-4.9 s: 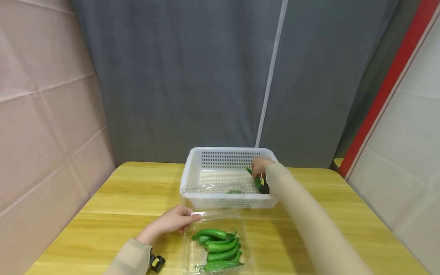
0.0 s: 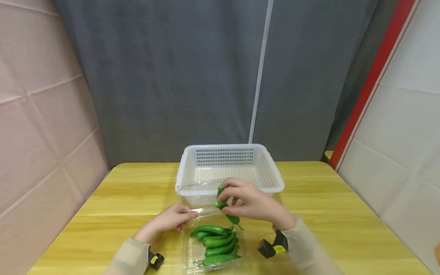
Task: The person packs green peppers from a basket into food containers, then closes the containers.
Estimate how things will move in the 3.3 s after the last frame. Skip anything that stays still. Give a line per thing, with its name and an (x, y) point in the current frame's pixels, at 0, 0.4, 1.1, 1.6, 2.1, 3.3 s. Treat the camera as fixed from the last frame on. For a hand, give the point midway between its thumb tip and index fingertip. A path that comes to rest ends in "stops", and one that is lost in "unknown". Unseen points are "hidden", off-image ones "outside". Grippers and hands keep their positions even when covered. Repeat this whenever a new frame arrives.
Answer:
long curved green pepper: (228, 212) (214, 228) (209, 251) (207, 252) (209, 253) (214, 252)
right hand: (220, 210) (209, 237) (207, 257) (207, 257) (209, 257) (242, 178)

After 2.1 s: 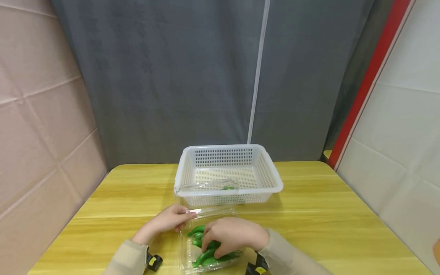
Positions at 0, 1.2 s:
right hand: (208, 258) (241, 179)

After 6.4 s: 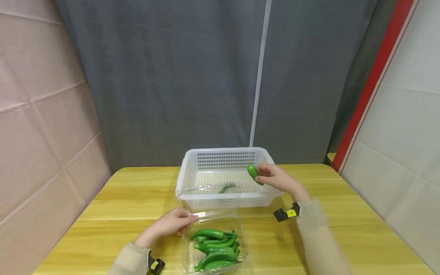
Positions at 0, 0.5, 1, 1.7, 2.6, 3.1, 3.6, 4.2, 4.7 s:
short green pepper: (254, 174) (256, 174) (252, 175) (235, 197) (212, 233) (214, 241) stops
right hand: (255, 179) (256, 179) (253, 182) (237, 204) (217, 240) (220, 246) (222, 247) (221, 247) (220, 244)

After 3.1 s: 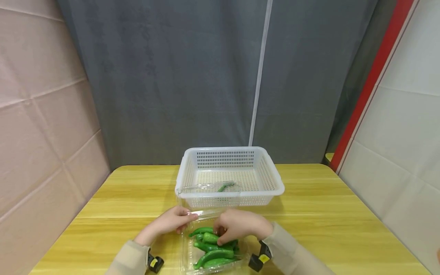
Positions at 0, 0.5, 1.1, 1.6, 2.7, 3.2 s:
right hand: (219, 244) (221, 245) (220, 245) (219, 242) (248, 181) (234, 165)

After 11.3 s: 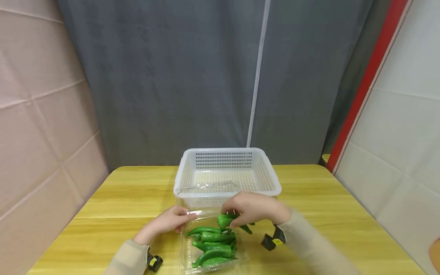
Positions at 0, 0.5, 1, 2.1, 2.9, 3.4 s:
thick tapered green pepper: (231, 222) (214, 231) (215, 233) (233, 230) stops
clear plastic clamshell container: (213, 240) (214, 241) (214, 241) (222, 240) (228, 235) (230, 234)
left hand: (190, 224) (192, 224) (191, 224) (200, 221) (206, 214) (201, 210)
right hand: (228, 226) (214, 236) (213, 237) (253, 235) (254, 230) (255, 228)

